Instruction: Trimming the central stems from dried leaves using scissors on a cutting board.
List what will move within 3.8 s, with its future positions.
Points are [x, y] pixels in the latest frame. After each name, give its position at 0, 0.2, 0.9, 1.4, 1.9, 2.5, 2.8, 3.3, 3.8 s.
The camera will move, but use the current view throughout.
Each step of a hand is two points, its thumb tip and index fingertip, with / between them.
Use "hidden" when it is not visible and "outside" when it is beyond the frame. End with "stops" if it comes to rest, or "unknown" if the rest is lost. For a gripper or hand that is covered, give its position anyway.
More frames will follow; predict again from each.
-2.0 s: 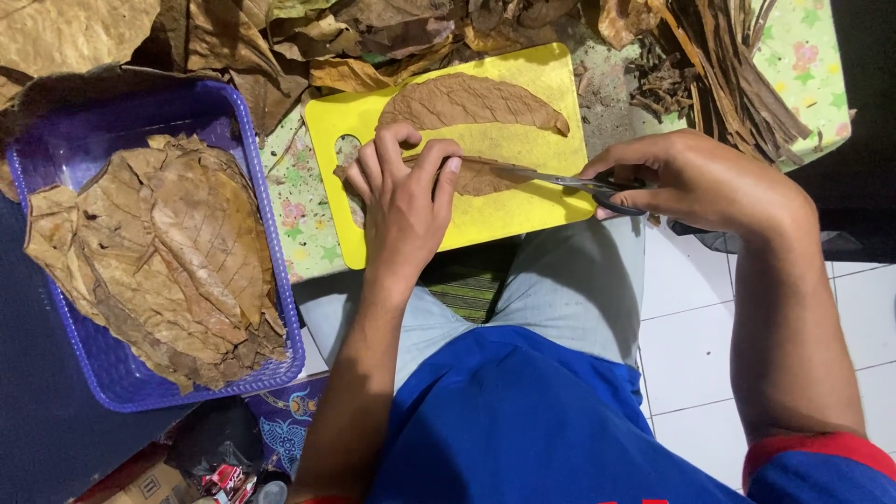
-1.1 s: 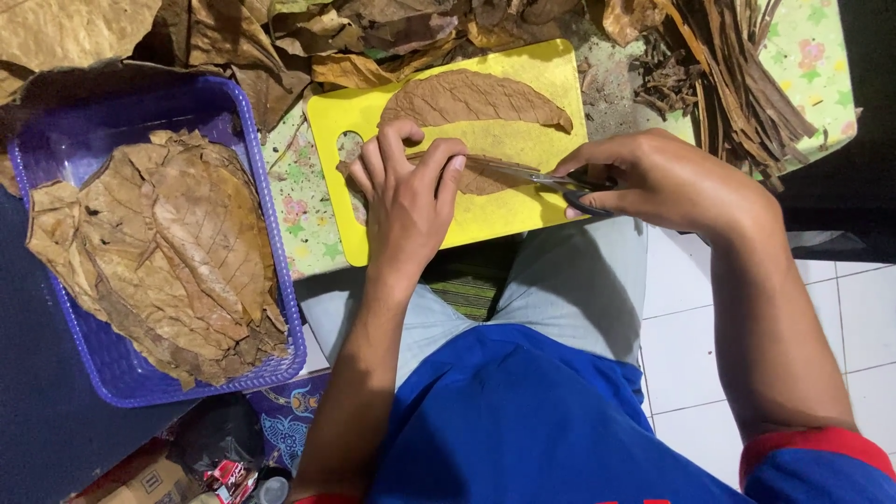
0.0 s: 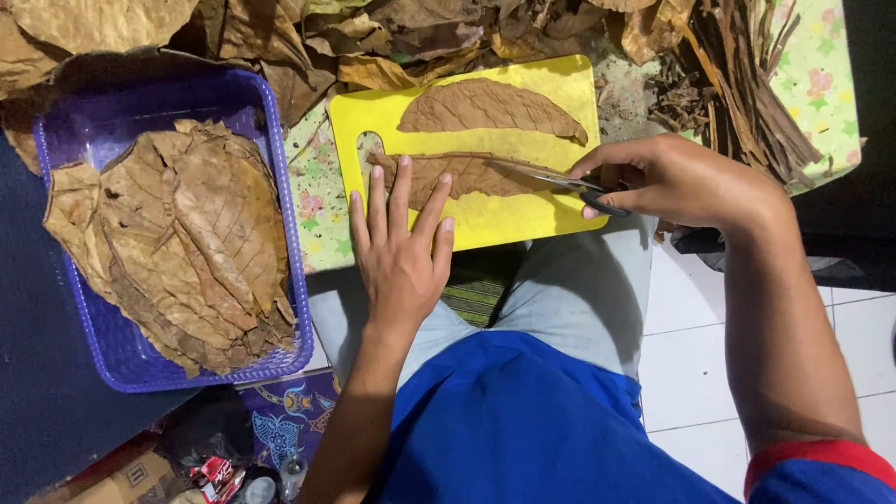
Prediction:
black-handled scissors: [567, 182] [564, 178] [553, 178] [552, 177] [545, 175] [532, 173] [537, 175] [531, 172] [528, 173]
right hand: [606, 211]/[580, 179] [602, 207]/[576, 176] [585, 212]/[576, 169] [587, 203]/[573, 172] [587, 193]/[569, 170] [572, 196]/[558, 166] [582, 195]/[565, 170] [578, 196]/[556, 163] [569, 202]/[535, 165]

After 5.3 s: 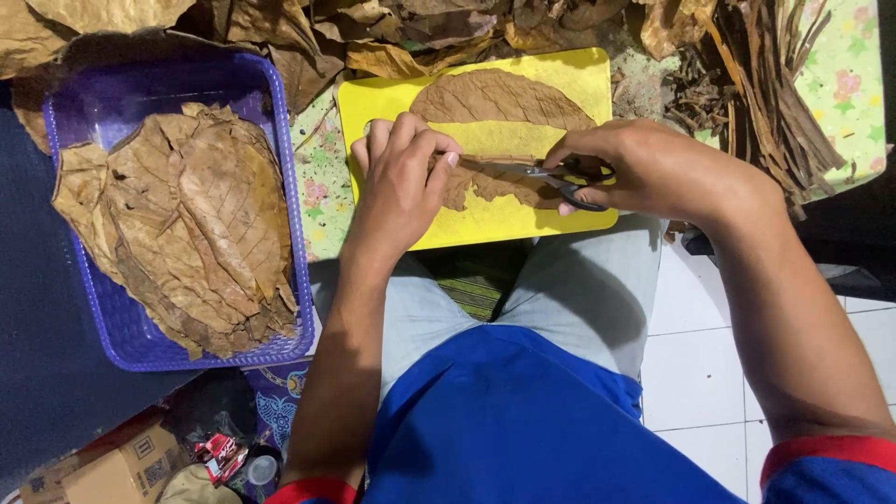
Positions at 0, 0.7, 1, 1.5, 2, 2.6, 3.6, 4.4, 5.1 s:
black-handled scissors: [543, 172] [540, 169] [535, 171] [531, 171] [533, 169] [522, 175] [522, 180] stops
left hand: [454, 156]/[452, 154] [436, 155]/[441, 142] [427, 159]/[437, 147] [428, 161]/[437, 151] [427, 159]/[433, 146] [447, 163]/[439, 167] [435, 175]/[424, 167] [469, 171]/[469, 167] [433, 187]/[432, 172]
right hand: [587, 204]/[555, 166] [583, 201]/[552, 166] [581, 202]/[547, 167] [575, 198]/[540, 165] [576, 194]/[542, 157] [576, 194]/[533, 166] [574, 203]/[532, 171] [580, 206]/[537, 174] [577, 211]/[542, 175]

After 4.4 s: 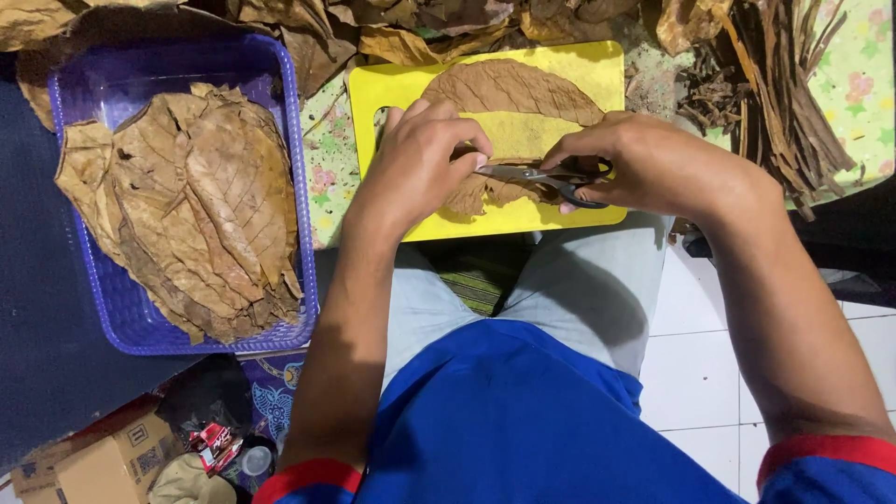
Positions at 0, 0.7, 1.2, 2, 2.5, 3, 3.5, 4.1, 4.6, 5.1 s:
black-handled scissors: [539, 175] [538, 180] [543, 181] [531, 176] [526, 170] [511, 171] [500, 171] [504, 171] [494, 171] [531, 156]
left hand: [481, 163]/[481, 159] [444, 178]/[443, 163] [442, 206]/[444, 169] [442, 207]/[432, 183] [444, 204]/[433, 181] [440, 208]/[435, 184] [440, 208]/[436, 185] [440, 210]/[439, 187] [439, 211]/[437, 189] [434, 208]/[431, 183]
right hand: [592, 202]/[549, 168] [589, 207]/[554, 170] [570, 209]/[544, 181] [553, 205]/[528, 177] [566, 191]/[531, 180] [537, 198]/[512, 172] [518, 209]/[504, 173] [533, 201]/[508, 167] [523, 198]/[498, 167] [563, 195]/[539, 156]

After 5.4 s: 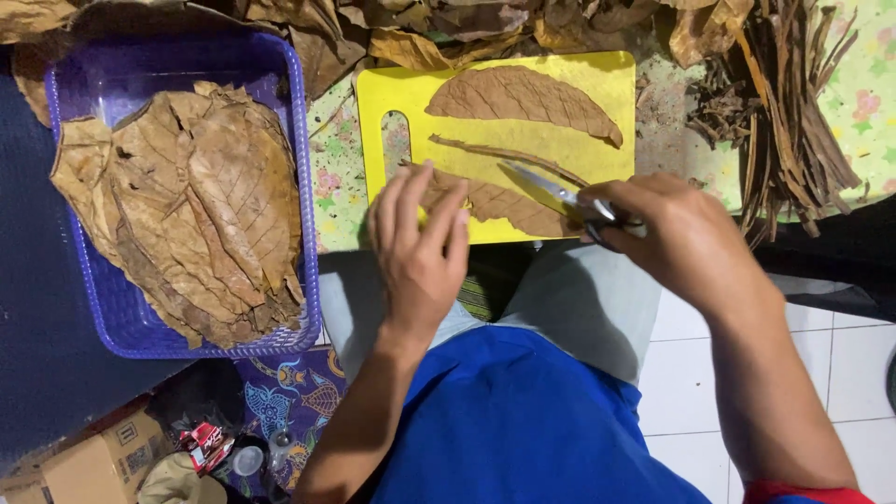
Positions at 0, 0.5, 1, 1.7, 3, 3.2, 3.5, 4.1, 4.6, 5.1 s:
black-handled scissors: [571, 199] [542, 183] [548, 183] [551, 164] stops
smooth-edged brown leaf half: [524, 98] [524, 98] [524, 98] [507, 93] [499, 188] [519, 185] [537, 185] [512, 171] [442, 144] [463, 113]
thin leaf stem: [510, 155] [510, 155] [510, 155] [510, 155] [626, 94] [854, 87] [888, 77] hidden hidden hidden
left hand: [459, 215]/[464, 184] [455, 208]/[461, 190] [456, 209]/[460, 193] [469, 213]/[466, 179] [471, 211]/[481, 181] [479, 212]/[488, 177] [492, 214]/[501, 179] [492, 199]/[509, 171] [455, 156]/[430, 122] [463, 152]/[471, 105]
right hand: [596, 227]/[580, 202] [580, 215]/[576, 183] [590, 216]/[582, 179] [553, 118]/[563, 116] [623, 138]/[632, 136] [787, 136]/[803, 141] [829, 105]/[841, 105] [550, 211]/[549, 178] [491, 222]/[490, 179] [489, 226]/[484, 181]

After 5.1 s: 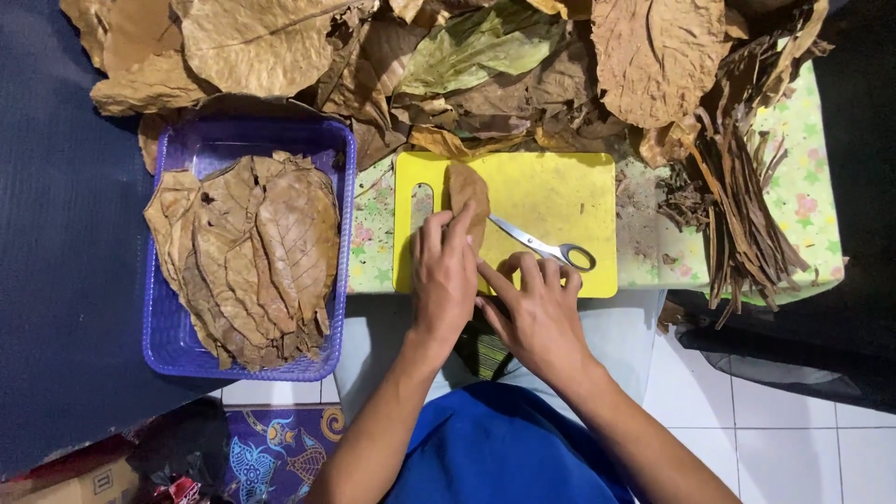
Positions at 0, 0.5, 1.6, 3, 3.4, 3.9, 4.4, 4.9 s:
smooth-edged brown leaf half: [468, 210] [420, 181] [276, 228] [274, 260] stops
left hand: [466, 239]/[475, 204] [422, 246]/[441, 201] [300, 286]/[278, 240] [495, 271]/[486, 222] [494, 270]/[485, 220] [490, 262]/[480, 213] [481, 266]/[470, 211] [172, 49]/outside
right hand: [484, 303]/[481, 265] [481, 305]/[483, 262] [480, 307]/[484, 267] [527, 268]/[524, 240] [527, 265]/[524, 240] [523, 257]/[521, 232] [522, 250]/[523, 223] [270, 122]/[213, 66]

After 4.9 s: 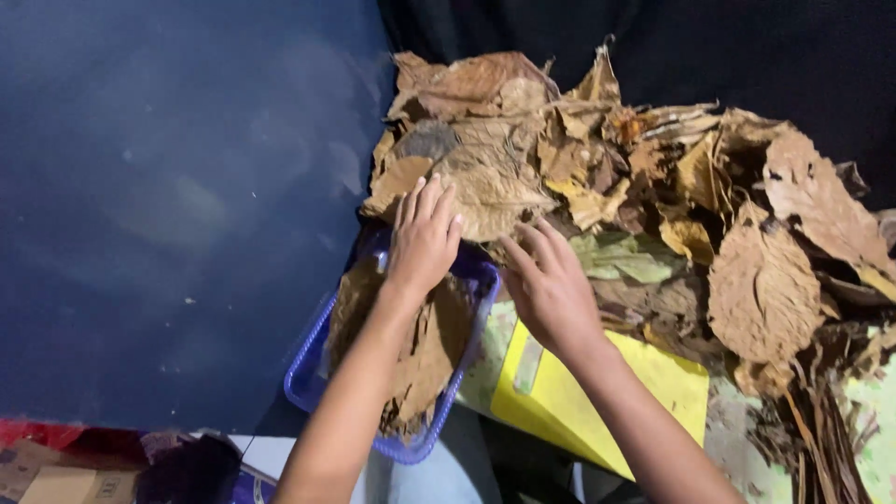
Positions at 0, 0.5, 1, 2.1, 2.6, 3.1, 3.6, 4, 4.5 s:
black-handled scissors: [612, 421] [612, 421] hidden [620, 406] [659, 437] [649, 466] [620, 433] stops
small brown leaf: [400, 176] [387, 184] [429, 174] [552, 361] [559, 375] [571, 380] [571, 382] [559, 382] [559, 382]
left hand: [459, 217]/[453, 187] [424, 192]/[428, 166] [405, 172]/[407, 167] [573, 376]/[580, 350] [595, 401]/[594, 374] [601, 385]/[595, 381] [599, 382]/[594, 380] [609, 431]/[609, 387] [608, 433]/[606, 389]
right hand: [505, 271]/[501, 235] [480, 232]/[473, 202] [485, 233]/[479, 201] [636, 436]/[641, 408] [666, 462]/[674, 448] [649, 498]/[656, 479] [626, 472]/[633, 456] [622, 465]/[632, 452] [611, 458]/[628, 449]

